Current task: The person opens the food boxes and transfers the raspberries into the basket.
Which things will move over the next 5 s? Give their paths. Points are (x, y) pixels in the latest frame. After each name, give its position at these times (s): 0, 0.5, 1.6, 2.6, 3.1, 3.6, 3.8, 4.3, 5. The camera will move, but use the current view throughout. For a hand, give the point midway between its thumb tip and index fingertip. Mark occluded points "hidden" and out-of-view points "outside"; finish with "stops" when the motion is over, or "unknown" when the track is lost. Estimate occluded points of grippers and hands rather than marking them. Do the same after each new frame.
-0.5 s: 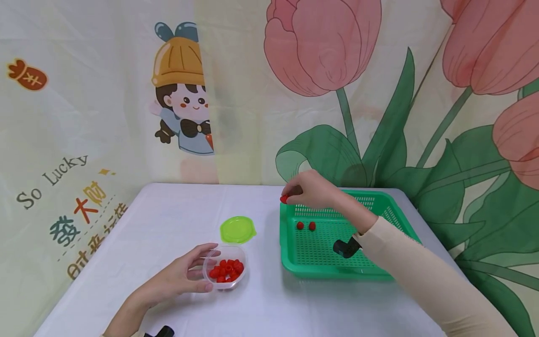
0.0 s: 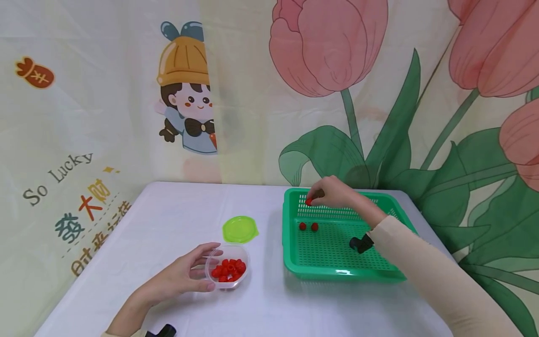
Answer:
red raspberry: (309, 201) (319, 211) (326, 226) stops
right hand: (294, 201) (305, 210) (311, 224) (312, 216) (292, 217) (258, 232) (245, 238) (227, 249) (217, 256)

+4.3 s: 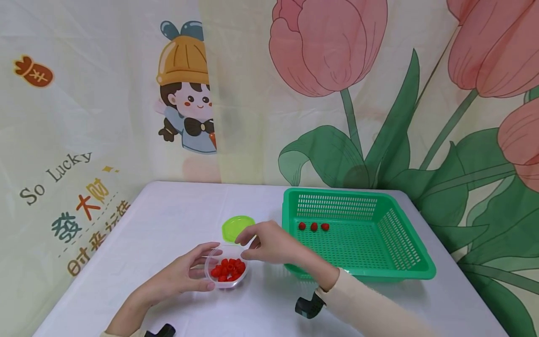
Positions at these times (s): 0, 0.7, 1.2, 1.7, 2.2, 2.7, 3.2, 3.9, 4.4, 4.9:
red raspberry: hidden hidden hidden hidden hidden hidden hidden (219, 269) (242, 243) (284, 202)
right hand: (226, 248) (216, 256) (210, 260) (206, 267) (204, 271) (202, 271) (203, 270) (206, 266) (229, 242) (270, 204)

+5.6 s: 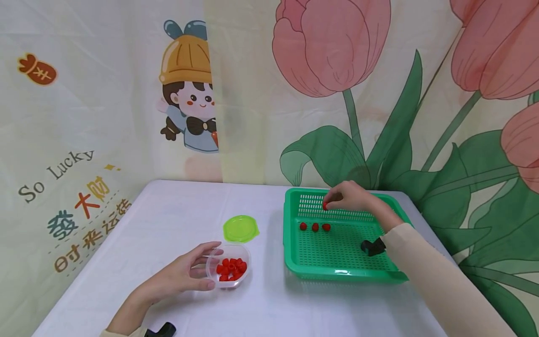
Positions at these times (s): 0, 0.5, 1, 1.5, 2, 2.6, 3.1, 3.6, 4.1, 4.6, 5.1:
red raspberry: (325, 206) (333, 214) (336, 222) (336, 226) stops
right hand: (310, 205) (319, 213) (320, 220) (321, 223) (322, 224) (320, 218) (292, 216) (258, 229) (235, 244) (226, 252) (217, 262)

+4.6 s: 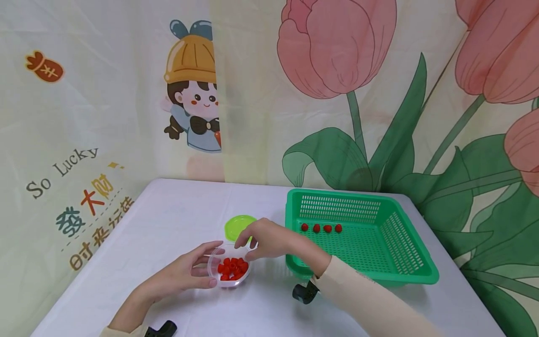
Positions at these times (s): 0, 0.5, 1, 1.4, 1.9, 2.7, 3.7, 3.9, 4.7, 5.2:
red raspberry: hidden hidden hidden hidden hidden hidden (226, 276) (229, 270) (291, 213) (322, 205)
right hand: (228, 252) (219, 261) (215, 269) (212, 273) (212, 275) (210, 276) (211, 274) (218, 267) (277, 213) (307, 203)

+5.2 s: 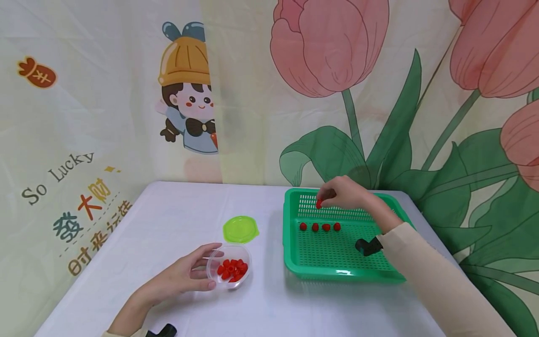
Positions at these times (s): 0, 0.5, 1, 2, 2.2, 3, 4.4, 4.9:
red raspberry: (319, 204) (335, 209) (344, 216) (346, 227) stops
right hand: (304, 202) (320, 207) (329, 213) (332, 223) (332, 223) (315, 210) (233, 242) (222, 255)

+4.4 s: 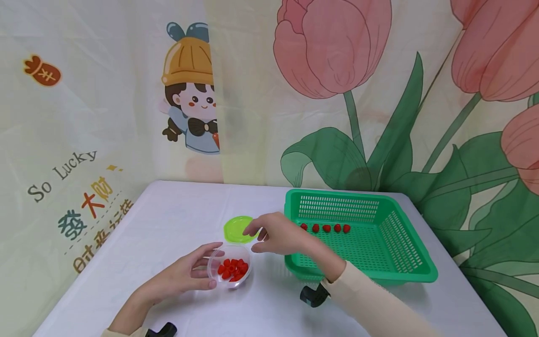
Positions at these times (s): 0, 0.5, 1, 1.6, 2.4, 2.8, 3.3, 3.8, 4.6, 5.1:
right hand: (234, 241) (224, 254) (217, 266) (217, 275) (217, 278) (218, 280) (218, 280) (217, 279) (217, 280) (217, 270)

